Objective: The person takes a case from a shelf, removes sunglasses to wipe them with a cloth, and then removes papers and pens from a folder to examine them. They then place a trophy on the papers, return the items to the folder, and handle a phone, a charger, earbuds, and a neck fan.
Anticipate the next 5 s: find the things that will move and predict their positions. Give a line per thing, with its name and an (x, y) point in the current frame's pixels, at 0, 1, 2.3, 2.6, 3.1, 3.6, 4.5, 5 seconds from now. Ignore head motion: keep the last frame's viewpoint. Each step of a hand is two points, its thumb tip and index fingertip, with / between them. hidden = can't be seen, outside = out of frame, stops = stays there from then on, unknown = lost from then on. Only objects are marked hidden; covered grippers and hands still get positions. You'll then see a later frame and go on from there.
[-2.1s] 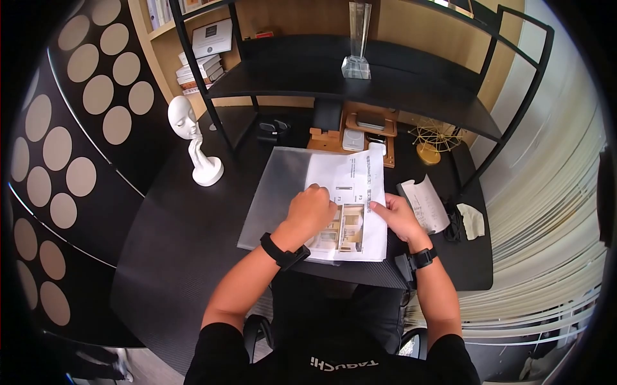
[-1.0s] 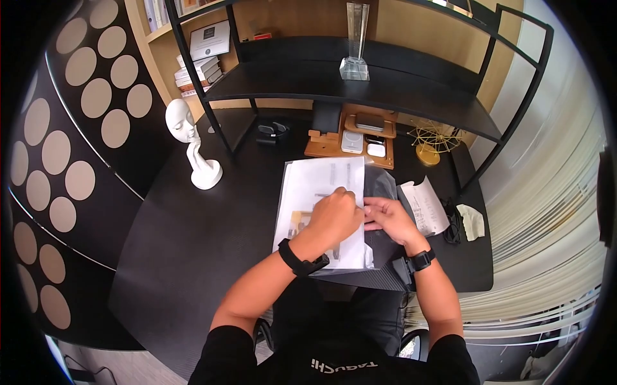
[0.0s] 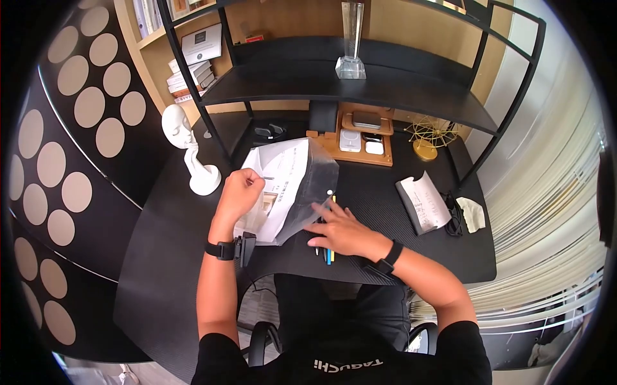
clear plastic folder: (285, 191) (289, 205) (282, 208) (286, 209) (289, 210) (290, 210) (293, 207) (294, 206)
stack of printed papers: (275, 191) (279, 203) (281, 207) (284, 208) (283, 209) (282, 209) (286, 205) (288, 204)
yellow pencil: (334, 227) (382, 213) (393, 175) (327, 200) (330, 203) (328, 198) (397, 174) (408, 157)
blue pencil: (329, 231) (378, 212) stops
slim black pen: (325, 232) (373, 212) stops
black pen with silver tip: (317, 231) (363, 206) stops
left hand: (260, 182)/(258, 186) (303, 205)/(299, 206) (308, 210)/(303, 212) stops
right hand: (314, 245)/(310, 226) (382, 203)/(390, 196) (390, 171)/(389, 169) (325, 202)/(326, 204) (322, 196)/(323, 201) (321, 189)/(320, 194) (401, 168)/(397, 154) (403, 164)/(398, 165)

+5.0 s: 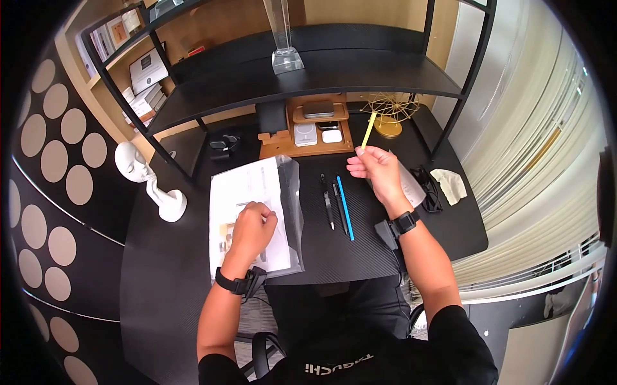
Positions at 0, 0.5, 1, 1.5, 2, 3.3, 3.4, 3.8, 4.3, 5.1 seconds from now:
yellow pencil: (365, 140) (359, 146) (356, 151) (359, 156) (286, 175) hidden hidden (266, 219) (243, 235) (244, 235)
blue pencil: (344, 206) (344, 206) (344, 206) (344, 206) (344, 206) (344, 206) (344, 206) (344, 206) (344, 206) (348, 166)
right hand: (360, 149)/(355, 151) (356, 155)/(352, 157) (362, 150)/(352, 143) (363, 149)/(354, 150) (286, 173)/(282, 177) (274, 209)/(281, 209) (275, 210)/(282, 210) (269, 218)/(267, 215) (339, 191)/(345, 184) (340, 165)/(348, 163)

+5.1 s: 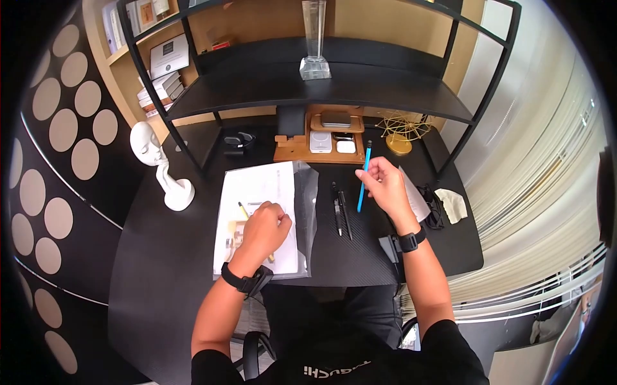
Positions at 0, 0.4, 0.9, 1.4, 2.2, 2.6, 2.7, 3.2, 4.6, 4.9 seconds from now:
blue pencil: (364, 176) (364, 174) (377, 171) (379, 164) (378, 168) (377, 173) (370, 173) (311, 211) (250, 233) (251, 233)
right hand: (357, 175)/(364, 174) (359, 177)/(363, 174) (369, 174)/(366, 164) (372, 177)/(370, 172) (388, 164)/(378, 162) (376, 168)/(372, 168) (367, 173)/(365, 174) (307, 209)/(312, 208) (289, 233)/(290, 232) (337, 198)/(344, 191)

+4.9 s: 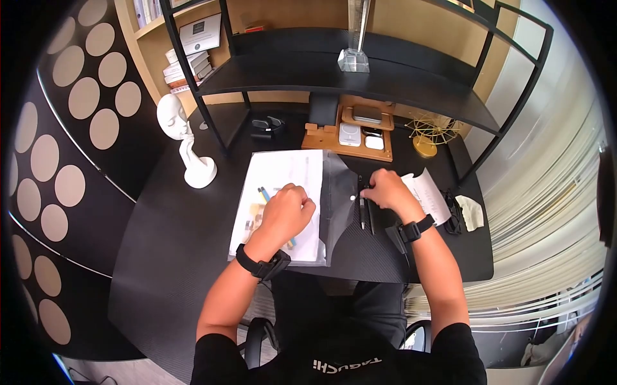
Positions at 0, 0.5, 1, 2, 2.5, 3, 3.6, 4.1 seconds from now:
slim black pen: (370, 210) (369, 209) (385, 173) (403, 169) (398, 170) (400, 168) (397, 169) (396, 175)
right hand: (363, 191)/(371, 186) (363, 200)/(372, 203) (382, 171)/(391, 169) (408, 159)/(397, 157) (407, 160)/(397, 148) (404, 161)/(394, 150) (402, 162)/(390, 153) (406, 161)/(387, 155)

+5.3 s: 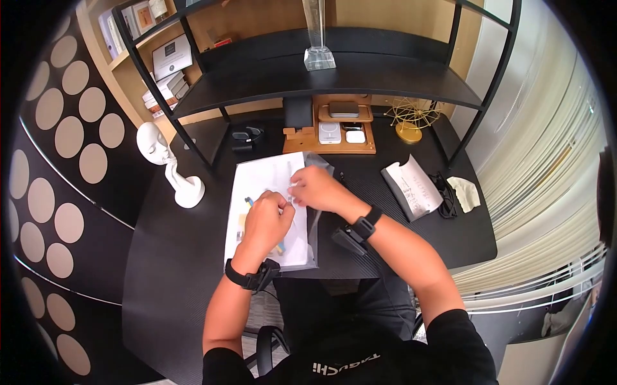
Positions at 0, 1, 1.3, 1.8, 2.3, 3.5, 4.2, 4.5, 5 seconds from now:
blue pencil: (265, 224) (264, 226) (264, 226) (264, 226) (264, 226) (263, 225) (263, 224) (265, 225) (279, 224)
slim black pen: (291, 197) hidden hidden hidden hidden hidden hidden hidden (282, 217)
black pen with silver tip: (345, 193) (356, 169) (363, 165) (368, 165) (376, 162) (289, 205) (281, 214) (281, 215) (292, 211)
left hand: (288, 208)/(282, 209) (287, 207)/(283, 210) (287, 207)/(283, 210) (288, 208)/(283, 209) (288, 208)/(283, 210) (285, 208)/(281, 209) (286, 207)/(281, 209) (292, 210)/(288, 207) (305, 235)/(305, 213)
right hand: (295, 189)/(299, 189) (356, 173)/(360, 166) (366, 163)/(374, 137) (372, 161)/(381, 131) (381, 158)/(374, 140) (293, 195)/(299, 197) (334, 215)/(335, 190) (341, 207)/(337, 186) (328, 196)/(327, 192)

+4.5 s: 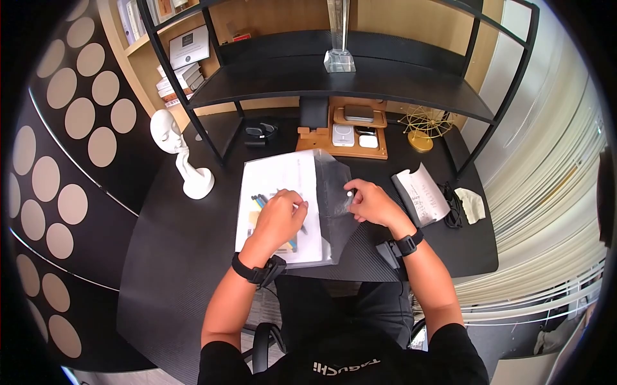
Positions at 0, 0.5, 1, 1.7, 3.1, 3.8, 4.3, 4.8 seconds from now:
clear plastic folder: (289, 207) (296, 207) (291, 209) (292, 209) (325, 208) (320, 183) (318, 181) (317, 177)
stack of printed papers: (280, 206) (291, 206) (288, 209) (289, 209) (323, 210) (319, 186) (317, 184) (316, 181)
yellow pencil: hidden (286, 223) (285, 223) (284, 224) (326, 237) (354, 208) stops
blue pencil: (275, 221) (288, 221) (286, 221) (287, 222) (326, 234) (351, 206) stops
slim black pen: hidden (292, 214) (288, 215) (288, 215) (315, 226) (327, 209) (322, 209) (321, 212)
black pen with silver tip: (293, 212) (304, 209) (303, 209) (303, 209) (332, 200) (343, 191) (340, 194) (340, 195)
left hand: (303, 208)/(299, 205) (313, 235)/(315, 213) (308, 236)/(301, 204) (308, 235)/(302, 205) (277, 187)/(257, 167) (260, 188)/(261, 178) (261, 188)/(264, 178) (264, 190)/(265, 180)
right hand: (351, 210)/(348, 188) (339, 197)/(338, 193) (318, 210)/(317, 208) (313, 216)/(318, 213) (356, 181)/(352, 174) (388, 172)/(386, 157) (373, 179)/(372, 167) (369, 183)/(369, 175)

